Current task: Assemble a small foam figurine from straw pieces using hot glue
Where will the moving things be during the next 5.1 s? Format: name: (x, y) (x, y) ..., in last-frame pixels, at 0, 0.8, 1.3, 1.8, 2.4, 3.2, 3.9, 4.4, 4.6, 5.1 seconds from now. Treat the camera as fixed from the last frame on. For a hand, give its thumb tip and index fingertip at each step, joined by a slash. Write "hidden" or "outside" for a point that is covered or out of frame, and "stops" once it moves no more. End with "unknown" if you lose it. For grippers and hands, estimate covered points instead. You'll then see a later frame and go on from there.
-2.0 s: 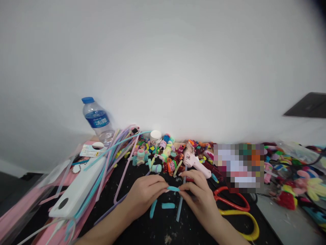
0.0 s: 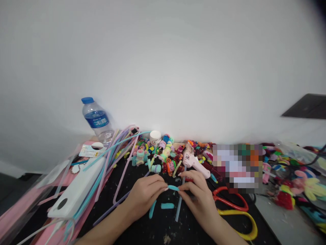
short teal fuzzy stem piece: (173, 188) (162, 169) hidden hidden hidden (150, 163) stops
folded pale yellow fuzzy stem piece: hidden (160, 192) (160, 192) (160, 192) (160, 192) (166, 185) (171, 187) (172, 197) (171, 192) (173, 196)
left hand: (165, 187)/(170, 189) (154, 173)/(159, 174) (148, 168)/(149, 169) (148, 166)/(149, 167) (152, 171)/(149, 175) (169, 186)/(163, 183) (170, 187)/(173, 193) (174, 200)/(174, 209) (170, 190)/(171, 196) (171, 195)/(171, 203)
right hand: (182, 188)/(180, 191) (184, 185)/(182, 180) (186, 184)/(183, 182) (186, 185)/(183, 182) (187, 184)/(183, 182) (181, 193)/(178, 189) (184, 192)/(176, 190) stops

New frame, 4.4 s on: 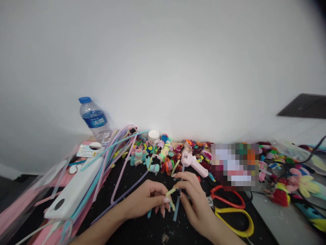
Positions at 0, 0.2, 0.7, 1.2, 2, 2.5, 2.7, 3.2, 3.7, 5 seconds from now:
left hand: (172, 199)/(172, 208) (168, 189)/(169, 195) (169, 194)/(170, 201) (171, 199)/(168, 205) (171, 202)/(164, 206) (166, 185)/(164, 193) (166, 188)/(165, 194) (167, 193)/(167, 200) (169, 195)/(168, 203) (168, 191)/(168, 198)
right hand: (183, 193)/(175, 190) (183, 192)/(176, 189) (182, 192)/(175, 190) (180, 195)/(172, 194) (181, 197)/(172, 196) (184, 191)/(176, 189) stops

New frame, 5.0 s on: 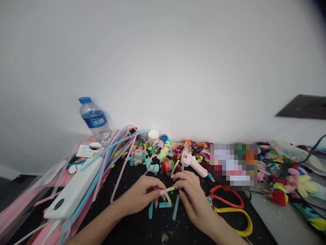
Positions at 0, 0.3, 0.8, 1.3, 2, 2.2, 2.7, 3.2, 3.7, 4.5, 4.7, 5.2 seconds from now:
folded pale yellow fuzzy stem piece: (168, 193) (168, 193) (164, 179) (159, 169) (159, 169) (160, 170) (161, 170) (159, 168) (158, 168) stops
pale pink hot glue gun: (190, 160) (190, 160) (190, 160) (190, 160) (187, 179) (187, 179) (186, 180) (187, 179) stops
left hand: (167, 191)/(167, 198) (166, 192)/(165, 198) (161, 179)/(162, 187) (156, 171)/(158, 176) (155, 173)/(158, 177) (156, 174)/(159, 177) (156, 174)/(160, 177) (155, 173)/(158, 176) (154, 172)/(157, 175) (153, 171)/(156, 174) stops
right hand: (182, 191)/(174, 190) (182, 191)/(174, 190) (193, 175)/(193, 163) (197, 171)/(195, 158) (185, 185)/(184, 185) (184, 185)/(183, 184) (183, 185)/(183, 184) (183, 184)/(183, 184) stops

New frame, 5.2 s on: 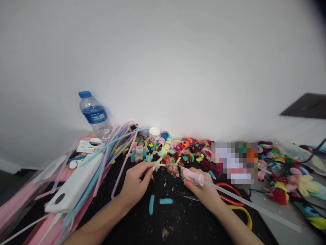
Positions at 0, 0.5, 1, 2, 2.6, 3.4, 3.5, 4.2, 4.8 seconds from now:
folded pale yellow fuzzy stem piece: (158, 163) (155, 159) (155, 159) (172, 182) (174, 183) (173, 185) stops
pale pink hot glue gun: (188, 174) (191, 169) (194, 157) (191, 157) stops
left hand: (153, 167)/(156, 170) (151, 163)/(153, 163) (151, 164)/(153, 164) (167, 184)/(170, 188) (167, 185)/(169, 190) (168, 189)/(171, 184) (167, 189)/(171, 185) (166, 189)/(171, 187) (166, 188)/(169, 188)
right hand: (184, 179)/(186, 180) (190, 175)/(187, 166) (198, 166)/(201, 150) (180, 183)/(175, 172) (180, 184)/(179, 180) (181, 184)/(178, 183) (180, 184)/(178, 183) (179, 186)/(177, 186) (178, 187)/(176, 185)

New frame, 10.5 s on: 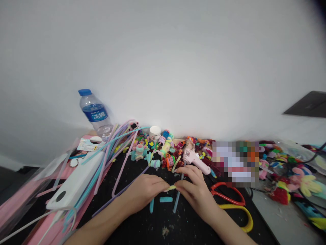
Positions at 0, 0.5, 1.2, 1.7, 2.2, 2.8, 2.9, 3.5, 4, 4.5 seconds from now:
folded pale yellow fuzzy stem piece: (172, 188) (171, 187) (171, 187) (170, 186) (171, 183) (172, 182) stops
left hand: (167, 190)/(170, 190) (167, 189)/(169, 188) (166, 187)/(167, 190) (164, 186)/(166, 188) (164, 185)/(160, 190) (159, 177)/(152, 190) (159, 176)/(158, 185) (156, 170)/(149, 181) (154, 166)/(152, 176) (151, 159)/(148, 175)

